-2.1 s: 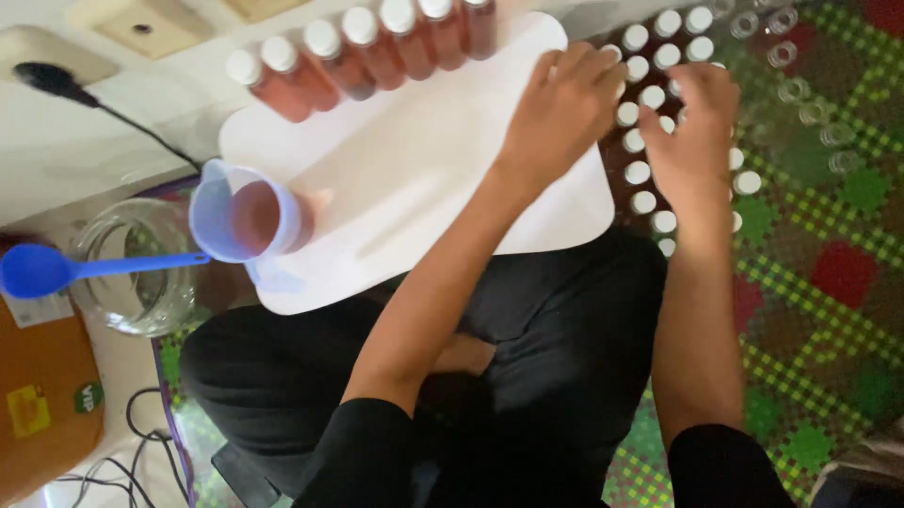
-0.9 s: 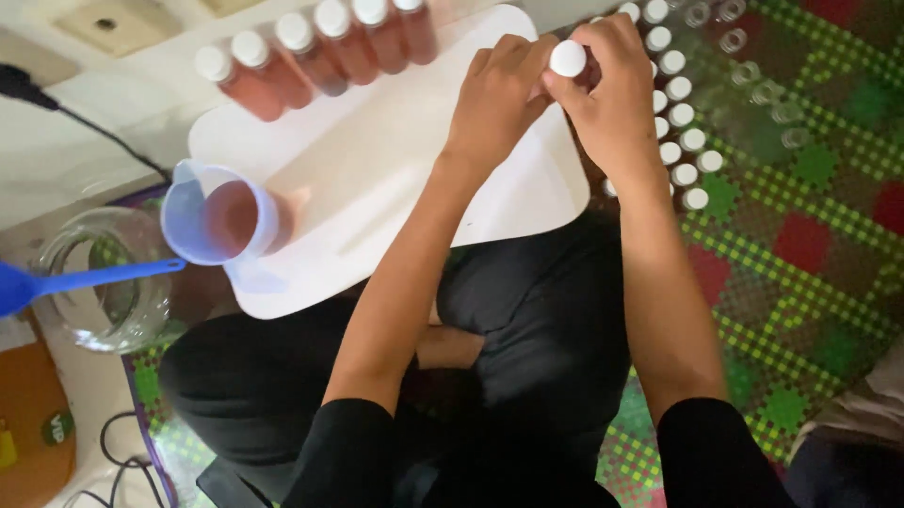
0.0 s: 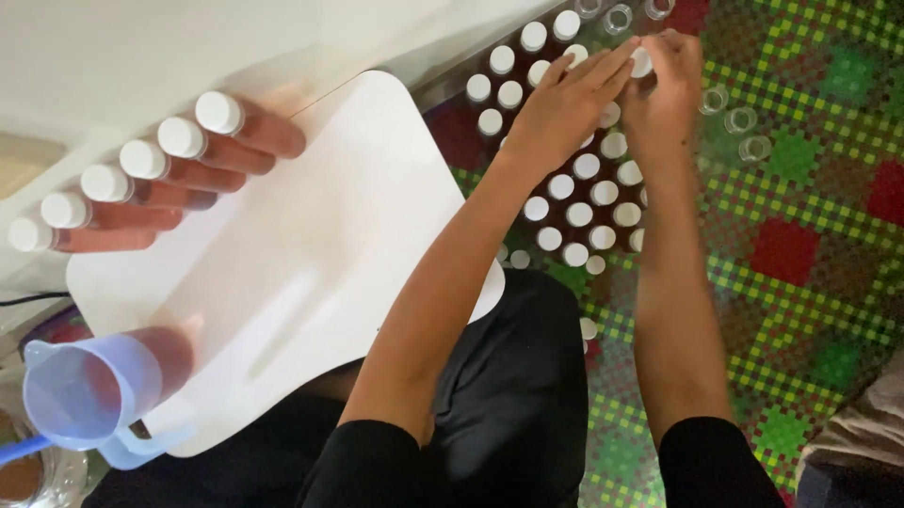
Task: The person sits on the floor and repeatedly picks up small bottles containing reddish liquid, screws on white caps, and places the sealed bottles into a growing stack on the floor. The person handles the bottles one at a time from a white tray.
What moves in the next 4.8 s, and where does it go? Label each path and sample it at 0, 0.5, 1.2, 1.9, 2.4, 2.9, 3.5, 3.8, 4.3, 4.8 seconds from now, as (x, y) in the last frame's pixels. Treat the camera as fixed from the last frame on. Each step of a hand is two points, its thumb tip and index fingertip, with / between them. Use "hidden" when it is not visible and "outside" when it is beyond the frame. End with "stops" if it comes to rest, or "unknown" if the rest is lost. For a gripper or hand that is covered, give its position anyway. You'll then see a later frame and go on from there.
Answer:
white-capped bottle of reddish liquid: (638, 69) (601, 59) stops
white-capped bottle of reddish liquid: (257, 127) (257, 127) (257, 127) (319, 148) (629, 92) (633, 92) (614, 85) stops
white-capped bottle of reddish liquid: (223, 148) (223, 148) (223, 148) (223, 148) (223, 148) (223, 148) (223, 148) (223, 148) (204, 135) (363, 145)
left hand: (581, 101)/(627, 61) (579, 112)/(610, 59) (285, 114)/(292, 95) (286, 179)/(283, 136) (569, 125)/(624, 88) (588, 119)/(623, 91) (585, 121)/(616, 90) (494, 120)/(505, 88) (178, 176)/(148, 146) (327, 183)/(328, 147)
right hand: (636, 70)/(635, 44) (607, 46)/(612, 65) (371, 106)/(362, 92) (319, 167)/(291, 156) (622, 107)/(628, 73) (632, 102)/(630, 82) (633, 100)/(635, 90) (560, 69)/(571, 51) (163, 173)/(159, 139) (343, 168)/(311, 156)

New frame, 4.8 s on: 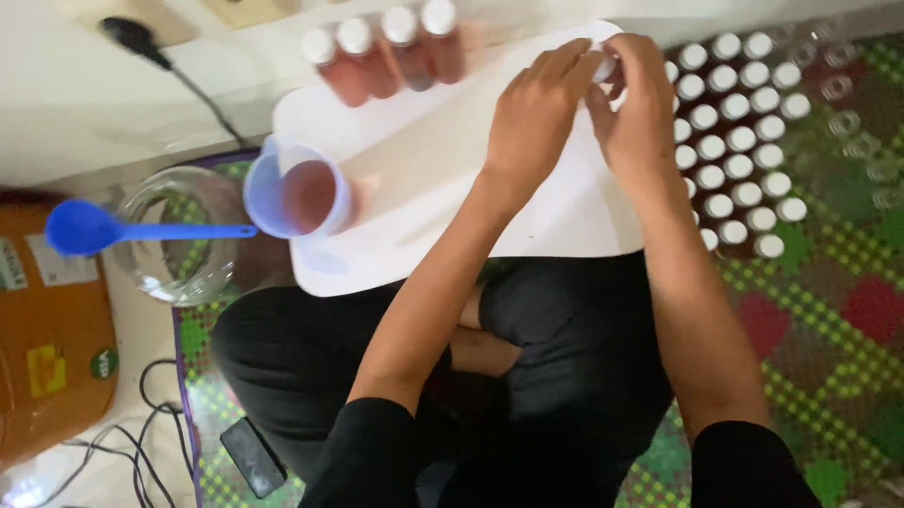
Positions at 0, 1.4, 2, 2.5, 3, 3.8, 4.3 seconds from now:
white-capped bottle of reddish liquid: (603, 73) hidden (795, 148) stops
white-capped bottle of reddish liquid: (444, 45) (444, 45) (444, 45) (460, 44) (593, 70) (869, 202) (815, 215)
white-capped bottle of reddish liquid: (410, 54) (410, 54) (409, 54) (408, 55) (552, 48) (842, 179) (781, 193)
left hand: (562, 95)/(594, 58) (733, 121)/(753, 112) (441, 35)/(429, 5) (419, 56)/(432, 47) (529, 78)/(565, 49) (825, 193)/(853, 171) (762, 196)/(785, 192)
right hand: (597, 80)/(598, 53) (791, 114)/(812, 96) (454, 37)/outside (463, 62)/(439, 28) (591, 83)/(593, 41) (850, 198)/(879, 190) (805, 221)/(815, 187)

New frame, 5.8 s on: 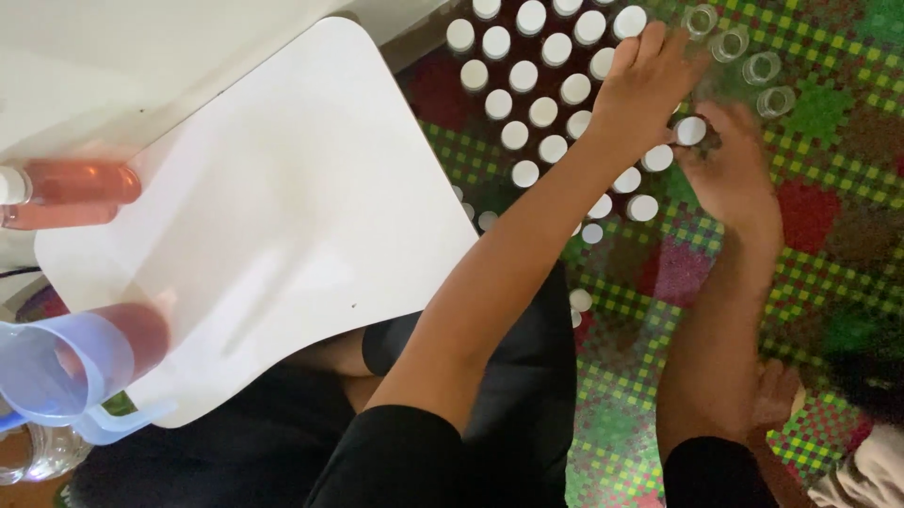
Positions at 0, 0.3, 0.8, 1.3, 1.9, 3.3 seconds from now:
white-capped bottle of reddish liquid: (686, 137) (679, 135) (664, 132) stops
white-capped bottle of reddish liquid: (71, 182) (71, 182) (71, 182) (91, 165) (534, 133) (718, 165)
white-capped bottle of reddish liquid: (54, 216) (54, 216) (54, 216) (74, 163) (461, 134) (687, 131)
left hand: (660, 134)/(695, 59) (643, 71)/outside (105, 160)/(88, 158) (121, 172)/(94, 163) (508, 170)/(464, 89) (679, 160)/(683, 191)
right hand: (678, 143)/(693, 109) (678, 112)/(713, 63) (168, 164)/(100, 140) (80, 200)/(17, 212) (489, 154)/(485, 120) (717, 171)/(706, 149)

